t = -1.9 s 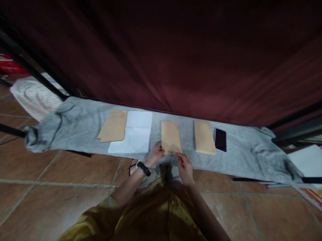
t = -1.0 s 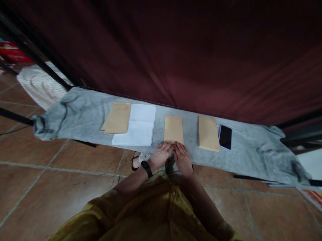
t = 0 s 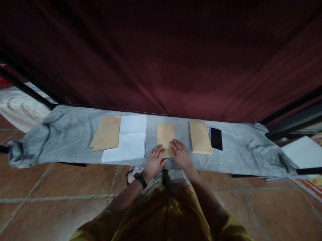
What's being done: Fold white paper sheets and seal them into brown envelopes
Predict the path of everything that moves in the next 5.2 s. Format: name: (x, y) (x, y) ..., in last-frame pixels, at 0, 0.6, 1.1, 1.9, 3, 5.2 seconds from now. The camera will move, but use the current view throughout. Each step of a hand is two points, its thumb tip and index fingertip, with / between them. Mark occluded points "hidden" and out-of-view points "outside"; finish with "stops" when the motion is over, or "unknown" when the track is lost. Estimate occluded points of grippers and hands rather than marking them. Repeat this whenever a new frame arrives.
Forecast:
left hand: (166, 159)/(166, 151) (163, 157)/(166, 150) (158, 158)/(166, 151) (157, 158)/(165, 151) (165, 159)/(169, 151) (156, 154)/(157, 148)
right hand: (172, 149)/(170, 143) (168, 135)/(168, 129) (157, 134)/(156, 129) (168, 141)/(168, 134) (171, 144)/(169, 137) unknown

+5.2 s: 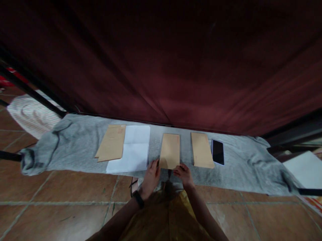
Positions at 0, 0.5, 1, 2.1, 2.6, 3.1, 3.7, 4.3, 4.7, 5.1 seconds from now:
brown envelope: (170, 151) (171, 153) (171, 154) (172, 158) (175, 151) (174, 153) (171, 152) stops
left hand: (159, 167)/(160, 160) (167, 165)/(166, 164) (166, 164)/(164, 165) (165, 142)/(165, 143) (170, 172)/(176, 165) (166, 170)/(175, 162) (162, 171)/(170, 162) (162, 171)/(170, 164) (162, 173)/(170, 168) (164, 177)/(170, 170)

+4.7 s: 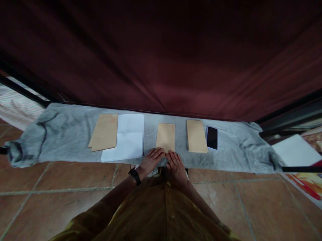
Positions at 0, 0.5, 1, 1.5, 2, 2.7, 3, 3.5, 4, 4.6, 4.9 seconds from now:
left hand: (157, 160)/(165, 155) (159, 164)/(164, 156) (161, 165)/(165, 157) (162, 163)/(165, 152) (164, 141)/(164, 141) (158, 143)/(159, 138) (159, 149)/(162, 141) (165, 164)/(169, 156) (164, 164)/(168, 157) (161, 164)/(164, 155) (158, 165)/(161, 155)
right hand: (168, 165)/(166, 154) (173, 167)/(171, 157) (170, 151)/(169, 143) (173, 147)/(170, 144) (163, 149)/(161, 144) (175, 157)/(172, 153) (173, 155)/(171, 154) (174, 154)/(172, 155) (172, 156)/(169, 154) (169, 165)/(166, 157) (175, 165)/(172, 155)

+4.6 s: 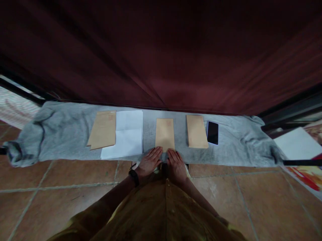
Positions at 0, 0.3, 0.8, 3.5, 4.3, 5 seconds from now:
brown envelope: (165, 135) (165, 135) (165, 134) (169, 136) (188, 130) (198, 131)
left hand: (160, 161)/(164, 151) (158, 161)/(160, 151) (156, 160)/(158, 152) (163, 156)/(168, 149) (183, 146)/(183, 143) (190, 141)/(188, 134)

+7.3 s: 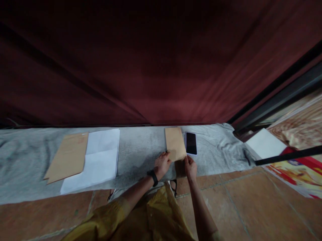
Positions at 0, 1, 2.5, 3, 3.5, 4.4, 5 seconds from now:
white paper sheet: (98, 159) (98, 159) (110, 157) (139, 162) (139, 159) (139, 154) (142, 157)
left hand: (169, 161)/(172, 155) (124, 172)/(121, 162) (81, 184)/(80, 173) (115, 169)/(115, 165) (126, 146)/(125, 146) (116, 163)/(123, 162) (148, 167)/(153, 159)
right hand: (187, 157)/(184, 156) (159, 170)/(157, 168) (130, 163)/(130, 163) (155, 172)/(157, 171) (150, 147)/(154, 146) (158, 171)/(150, 164) (159, 179)/(152, 169)

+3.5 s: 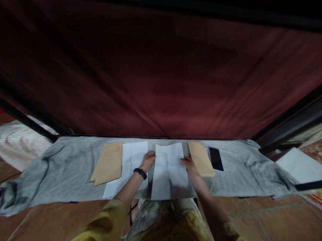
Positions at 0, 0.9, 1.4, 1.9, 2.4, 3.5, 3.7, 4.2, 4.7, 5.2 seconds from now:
white paper sheet: (170, 169) (169, 164) (170, 167) (171, 168) (172, 169) (176, 171) (174, 172) (173, 169) (172, 169) (174, 173)
left hand: (159, 155)/(157, 155) (150, 171)/(156, 170) (177, 178)/(181, 170) (166, 165)/(165, 156) (161, 200)/(169, 183) unknown
right hand: (181, 157)/(182, 157) (188, 183)/(181, 175) (188, 192)/(181, 181) (188, 192)/(181, 181) (187, 195)/(182, 183) (194, 185)/(189, 184) (192, 184)/(189, 185) (189, 173)/(188, 175) (189, 170)/(188, 173) (188, 188)/(184, 185)

